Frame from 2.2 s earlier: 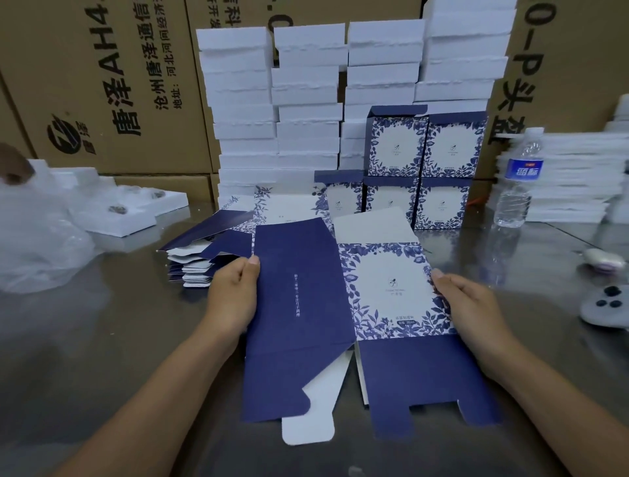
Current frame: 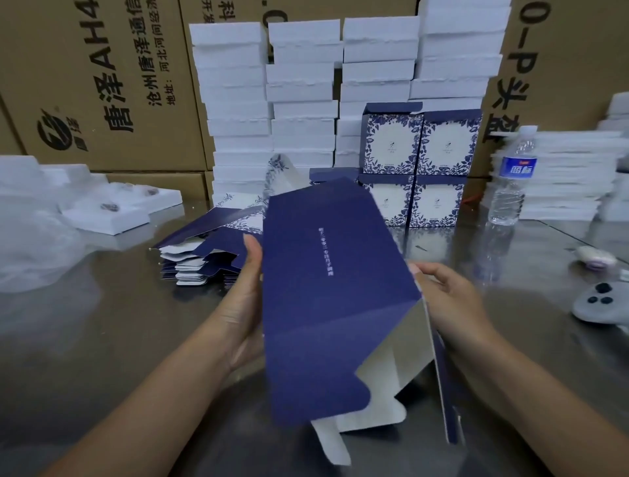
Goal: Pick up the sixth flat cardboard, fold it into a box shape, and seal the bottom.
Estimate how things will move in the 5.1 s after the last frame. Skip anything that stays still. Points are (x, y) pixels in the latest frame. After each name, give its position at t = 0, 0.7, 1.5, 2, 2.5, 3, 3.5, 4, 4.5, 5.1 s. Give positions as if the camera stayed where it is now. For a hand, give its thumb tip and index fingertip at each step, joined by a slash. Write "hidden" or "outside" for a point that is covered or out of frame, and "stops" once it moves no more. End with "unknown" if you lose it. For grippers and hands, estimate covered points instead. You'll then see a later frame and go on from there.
navy floral cardboard box: (344, 290) (358, 327) (356, 320) (349, 292) (355, 277) (357, 258) (348, 256) (345, 259) (365, 267) (357, 257)
left hand: (253, 234)/(320, 255) (301, 272)/(260, 247) (255, 250)/(267, 275) (254, 250)/(276, 270) (261, 250)/(280, 271) (265, 246)/(284, 263) (259, 250)/(277, 268) (269, 258)/(283, 282) (304, 278)/(320, 263) (324, 308)/(311, 246)
right hand: (402, 264)/(396, 264) (445, 244)/(415, 261) (430, 260)/(422, 291) (425, 258)/(406, 282) (437, 256)/(421, 287) (443, 256)/(429, 287) (429, 262)/(423, 294) (407, 277)/(418, 271) (379, 290)/(393, 242) (413, 267)/(389, 288)

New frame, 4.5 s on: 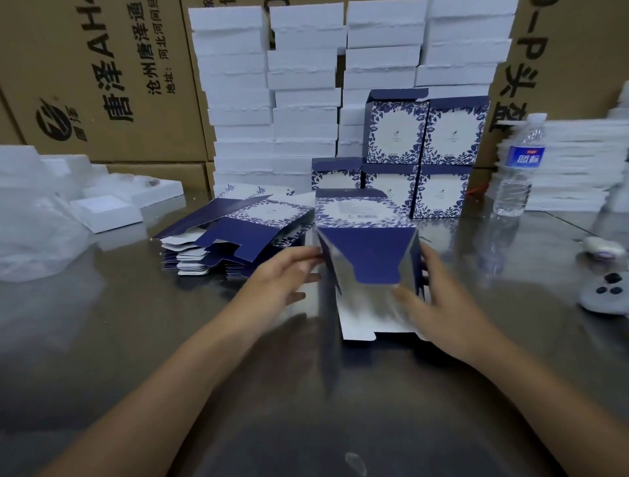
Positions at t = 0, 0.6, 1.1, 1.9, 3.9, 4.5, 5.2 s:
navy floral cardboard box: (369, 256) (360, 245) (350, 253) (347, 231) (371, 213) (351, 225) (352, 229)
left hand: (307, 268)/(323, 252) (327, 297)/(314, 235) (319, 263)/(308, 232) (314, 270)/(311, 246) (352, 286)/(357, 313) (353, 275)/(339, 301) (316, 261)/(297, 224)
right hand: (384, 279)/(398, 231) (419, 255)/(393, 278) (431, 243)/(414, 271) (394, 257)/(398, 302) (348, 280)/(367, 320) (373, 264)/(393, 309) (388, 258)/(393, 276)

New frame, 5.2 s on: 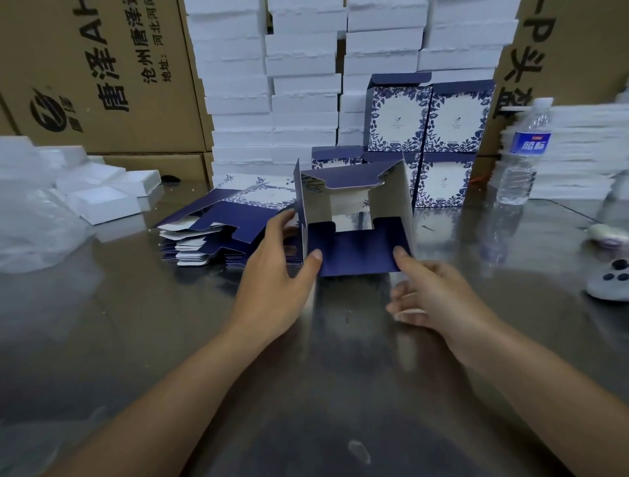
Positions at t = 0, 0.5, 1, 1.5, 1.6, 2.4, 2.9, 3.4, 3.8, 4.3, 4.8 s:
navy floral cardboard box: (354, 216) (356, 242) (357, 249) (368, 251) (370, 252) (358, 246) (357, 245) (349, 241) (335, 237) (352, 247) (376, 262)
left hand: (317, 249)/(298, 212) (332, 236)/(309, 184) (325, 232)/(321, 208) (342, 244)/(333, 217) (343, 244)/(334, 218) (347, 245)/(324, 213) (341, 241)/(324, 214) (304, 219)/(311, 215) (259, 199)/(291, 216) (291, 214)/(310, 213) (325, 231)/(331, 208)
right hand: (390, 246)/(396, 265) (406, 248)/(410, 200) (403, 253)/(418, 238) (417, 238)/(418, 262) (419, 240)/(422, 264) (388, 267)/(414, 297) (385, 278)/(413, 310) (383, 282)/(405, 308) (380, 278)/(412, 312) (380, 257)/(419, 192) (425, 217)/(419, 235)

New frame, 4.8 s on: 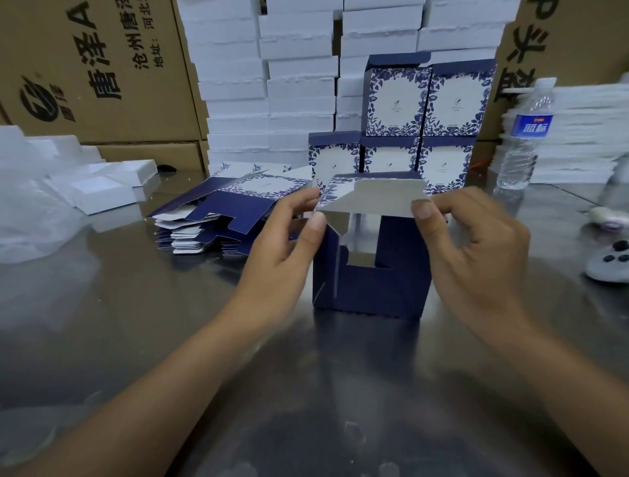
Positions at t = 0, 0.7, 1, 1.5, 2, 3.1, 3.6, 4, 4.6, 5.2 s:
navy floral cardboard box: (371, 244) (363, 250) (368, 246) (371, 245) (371, 244) (380, 240) (385, 247) (378, 247) (363, 256) (362, 253)
left hand: (319, 213)/(326, 190) (326, 223)/(292, 248) (333, 233)/(297, 264) (339, 257)/(311, 278) (337, 273)/(306, 289) (331, 298)/(307, 304) (320, 226)/(327, 263) (342, 228)/(343, 195) (351, 228)/(358, 220) (334, 221)/(337, 221)
right hand: (421, 196)/(416, 216) (405, 206)/(395, 227) (412, 203)/(402, 226) (414, 201)/(409, 226) (412, 201)/(405, 224) (431, 193)/(433, 230) (437, 185)/(415, 222) (378, 232)/(386, 212) (369, 227)/(369, 225) (381, 224)/(376, 222)

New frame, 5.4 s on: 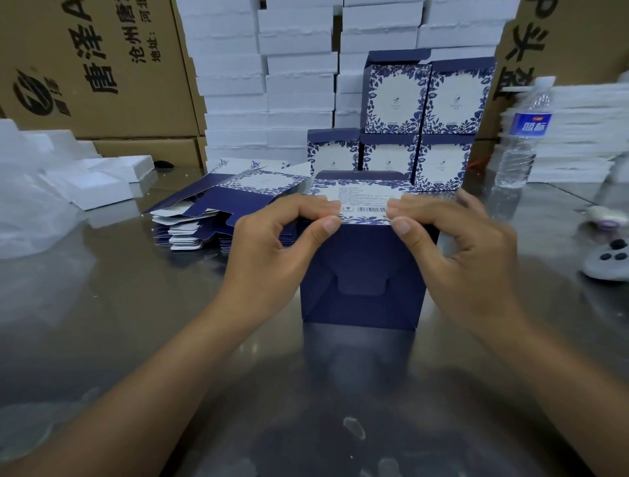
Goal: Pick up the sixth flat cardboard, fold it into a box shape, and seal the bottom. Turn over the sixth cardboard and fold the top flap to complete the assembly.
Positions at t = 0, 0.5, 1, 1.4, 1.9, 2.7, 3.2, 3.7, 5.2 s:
navy floral cardboard box: (363, 248) (360, 245) (358, 244) (359, 242) (365, 240) (366, 236) (351, 227) (359, 183) (378, 193)
left hand: (332, 216)/(337, 213) (316, 210)/(323, 211) (312, 206)/(316, 210) (317, 217)/(304, 206) (341, 240)/(317, 181) (315, 205)/(297, 160) (290, 196)/(297, 159) (272, 215)/(277, 177) (373, 284)/(340, 167)
right hand: (394, 218)/(386, 215) (413, 206)/(404, 196) (426, 202)/(408, 195) (410, 212)/(403, 204) (374, 243)/(404, 189) (450, 184)/(440, 172) (420, 203)/(404, 198) (411, 202)/(409, 191) (387, 236)/(359, 210)

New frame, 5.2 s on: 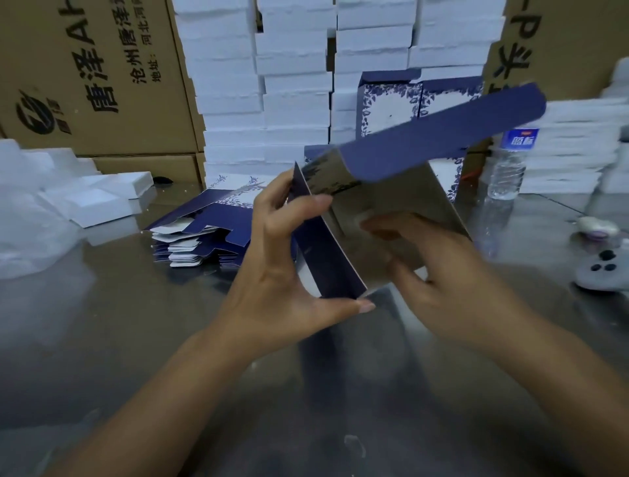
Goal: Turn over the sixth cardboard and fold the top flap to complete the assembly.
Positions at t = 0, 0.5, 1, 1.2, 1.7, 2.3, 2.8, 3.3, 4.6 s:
navy floral cardboard box: (374, 211) (362, 213) (347, 197) (326, 189) (325, 207) (349, 230) (352, 248) (353, 250) (352, 265)
left hand: (371, 299)/(337, 190) (369, 294)/(318, 186) (359, 288)/(274, 144) (357, 284)/(260, 141) (337, 242)/(283, 145) (337, 237)/(339, 238) (328, 232)/(329, 247) (311, 221)/(316, 239) (284, 210)/(293, 224)
right hand: (383, 252)/(356, 227) (336, 263)/(331, 226) (338, 266)/(348, 260) (317, 191)/(315, 197) (354, 237)/(374, 189) (350, 233)/(357, 246) (358, 225)/(369, 249) (369, 222)/(383, 254) (408, 213)/(398, 245)

